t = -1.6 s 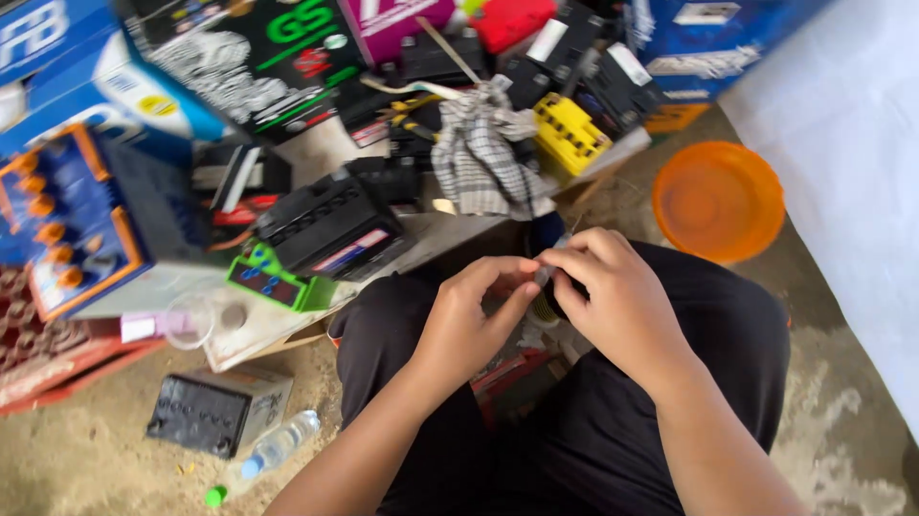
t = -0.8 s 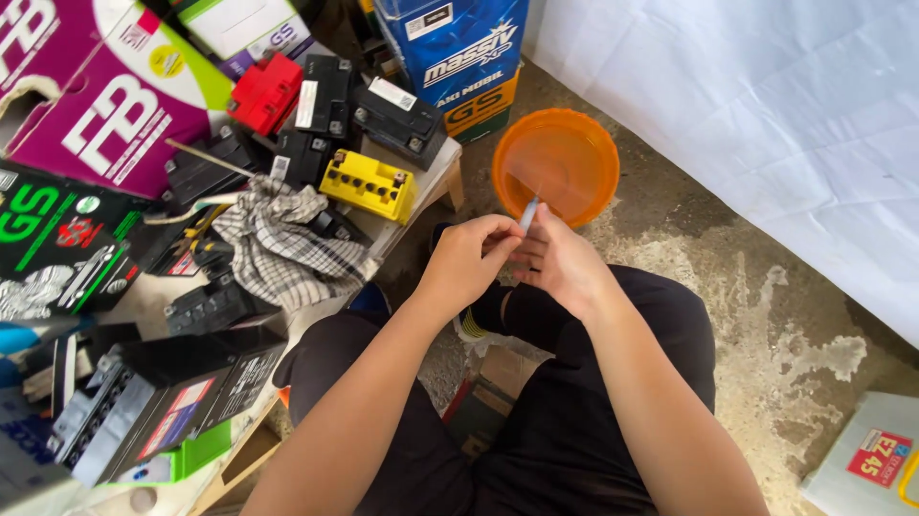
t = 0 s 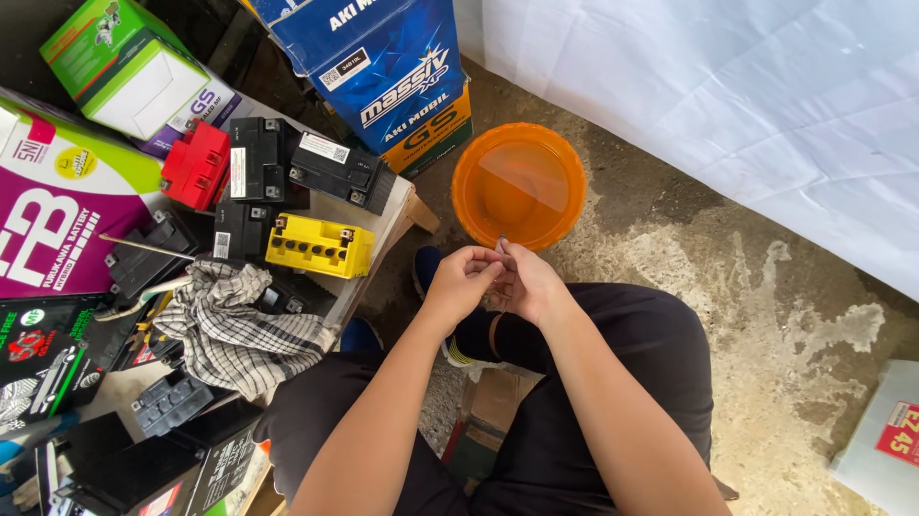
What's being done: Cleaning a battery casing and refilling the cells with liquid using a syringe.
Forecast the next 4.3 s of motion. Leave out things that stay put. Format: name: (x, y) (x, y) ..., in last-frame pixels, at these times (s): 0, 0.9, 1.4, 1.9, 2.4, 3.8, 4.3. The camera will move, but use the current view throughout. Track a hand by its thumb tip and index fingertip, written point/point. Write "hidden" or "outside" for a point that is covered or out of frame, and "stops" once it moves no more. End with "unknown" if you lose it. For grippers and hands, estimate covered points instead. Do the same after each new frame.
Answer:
left hand: (500, 265)/(499, 257) (514, 265)/(507, 259) (506, 265)/(503, 262) (506, 270)/(505, 263) (507, 272)/(503, 266) (501, 281)/(500, 276) (502, 283)/(501, 279)

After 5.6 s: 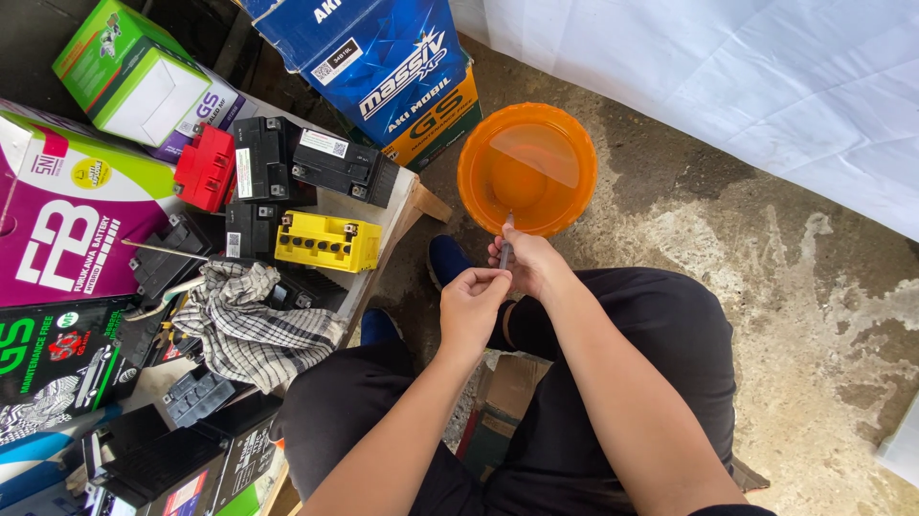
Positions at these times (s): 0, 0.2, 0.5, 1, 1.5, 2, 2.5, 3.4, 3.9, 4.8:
clear plastic syringe with needle: (505, 249) (505, 249) (505, 249) (505, 249) (506, 249) (506, 249) (506, 250) (506, 250) (504, 251) (487, 232)
left hand: (508, 277)/(507, 272) (508, 278)/(507, 271) (508, 277)/(507, 272) (508, 277)/(507, 272) (508, 277)/(506, 273) (509, 277)/(507, 272) (508, 278)/(506, 274) (509, 278)/(507, 274) (510, 278)/(507, 272) (480, 276)/(457, 241)
right hand: (507, 220)/(498, 239) (507, 220)/(498, 240) (507, 222)/(499, 239) (506, 221)/(499, 239) (506, 220)/(498, 239) (506, 222)/(498, 240) (507, 222)/(498, 239) (506, 223)/(498, 241) (500, 224)/(494, 246) (468, 258)/(454, 235)

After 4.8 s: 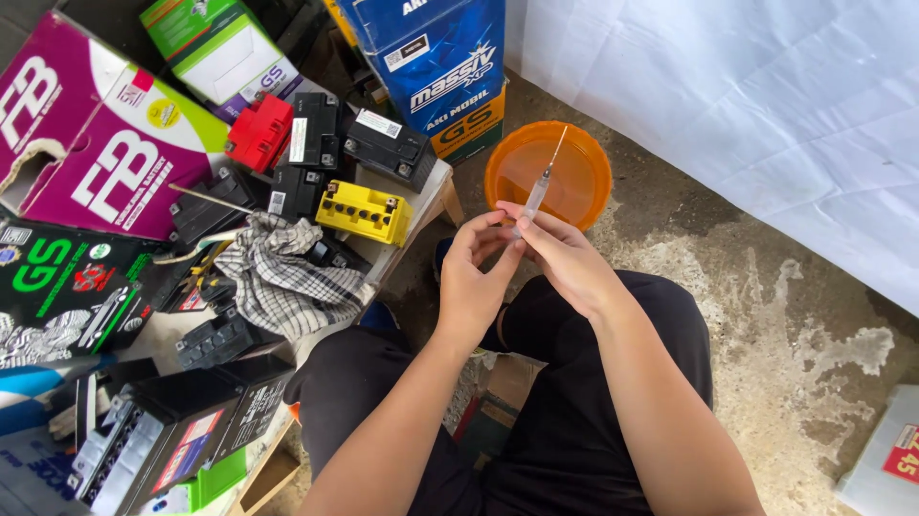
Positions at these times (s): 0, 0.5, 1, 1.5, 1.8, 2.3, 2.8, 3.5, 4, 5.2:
clear plastic syringe with needle: (533, 204) (451, 254) (311, 355) (114, 396) outside (2, 350) (53, 343) (77, 334) (47, 374) (11, 403)
left hand: (523, 241)/(502, 212) (427, 302)/(418, 265) (321, 405)/(285, 375) outside outside outside outside (16, 430)/(30, 394) (8, 451)/(39, 399) (21, 449)/(25, 401)
right hand: (517, 222)/(501, 206) (492, 296)/(493, 264) (314, 395)/(279, 400) (135, 415)/(50, 356) outside outside (84, 360)/outside (95, 351)/(35, 251) (100, 383)/outside (78, 408)/outside

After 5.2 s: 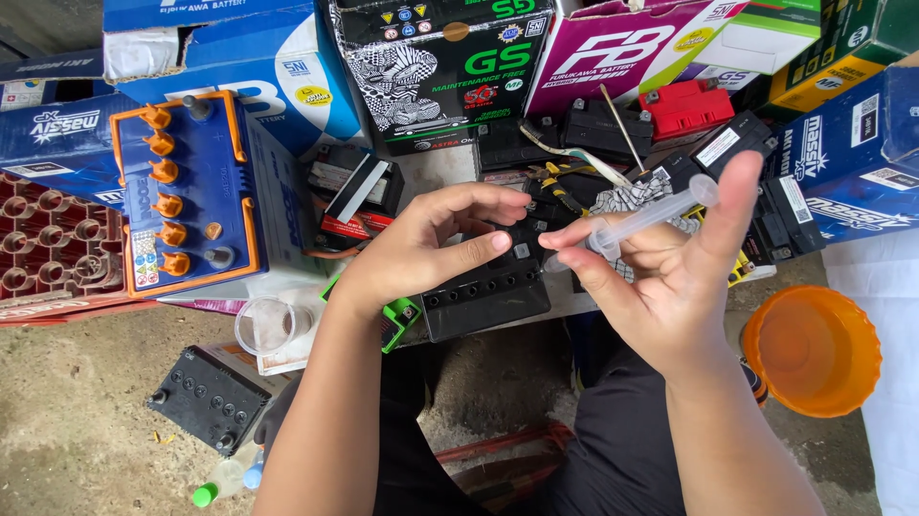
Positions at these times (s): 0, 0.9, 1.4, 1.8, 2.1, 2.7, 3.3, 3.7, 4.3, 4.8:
clear plastic syringe with needle: (620, 232) (621, 243) (616, 243) (610, 243) (608, 244) (607, 244) (603, 245) stops
right hand: (574, 256)/(747, 174) (582, 256)/(690, 210) (585, 250)/(693, 209) (578, 249)/(680, 215) (579, 248)/(679, 217) (577, 246)/(677, 224) (574, 246)/(671, 223) (574, 245)/(669, 224) (575, 250)/(664, 222) (577, 250)/(661, 220)

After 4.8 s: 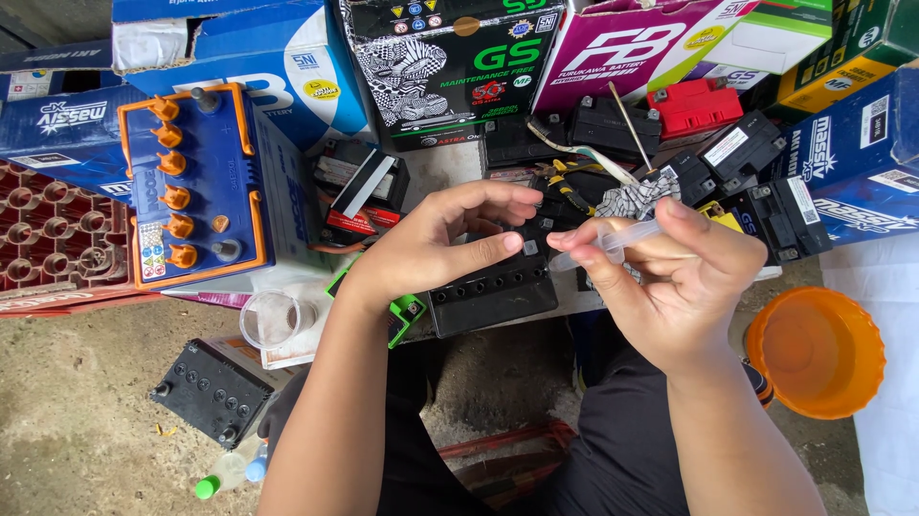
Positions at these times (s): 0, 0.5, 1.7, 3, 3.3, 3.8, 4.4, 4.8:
right hand: (587, 248)/(676, 218) (587, 249)/(672, 217) (585, 258)/(640, 180) (589, 255)/(651, 209) (589, 259)/(646, 207) (590, 260)/(641, 210) (595, 260)/(634, 210) (591, 259)/(630, 209)

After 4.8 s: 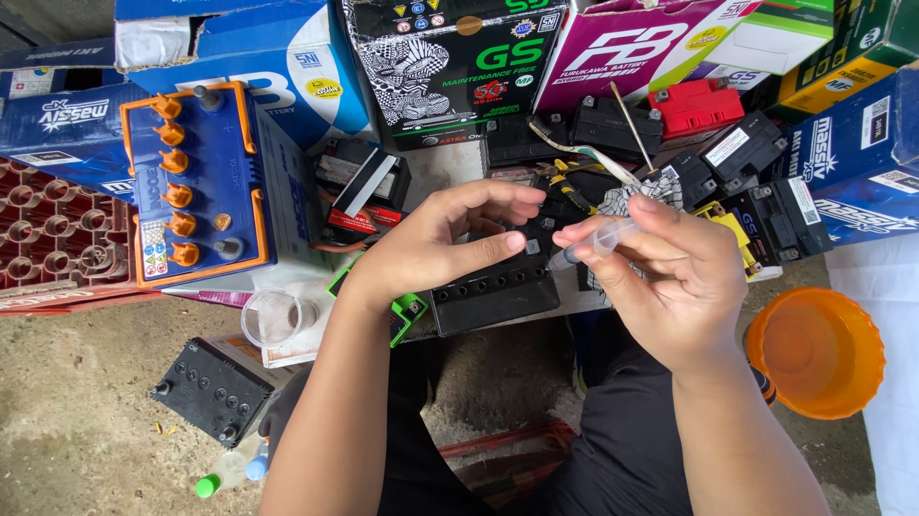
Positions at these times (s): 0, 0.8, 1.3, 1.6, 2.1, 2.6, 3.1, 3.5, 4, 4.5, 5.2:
clear plastic syringe with needle: (597, 241) (596, 243) (594, 242) (594, 242) (592, 244) (591, 244) (588, 246) (585, 245) (622, 252) (646, 317) (854, 430)
left hand: (520, 244)/(541, 200) (519, 245)/(541, 200) (519, 246)/(541, 200) (519, 245)/(541, 199) (519, 245)/(541, 200) (519, 246)/(541, 199) (519, 245)/(542, 199) (519, 245)/(540, 201) (510, 245)/(532, 196) (533, 292)/(529, 260) (839, 452)/(867, 430)
right hand: (594, 258)/(634, 208) (591, 258)/(627, 216) (594, 257)/(627, 217) (596, 256)/(626, 220) (596, 257)/(620, 219) (597, 255)/(615, 219) (592, 255)/(613, 224) (588, 253)/(612, 223) (620, 259)/(697, 212) (644, 302)/(654, 293) (830, 414)/(902, 405)

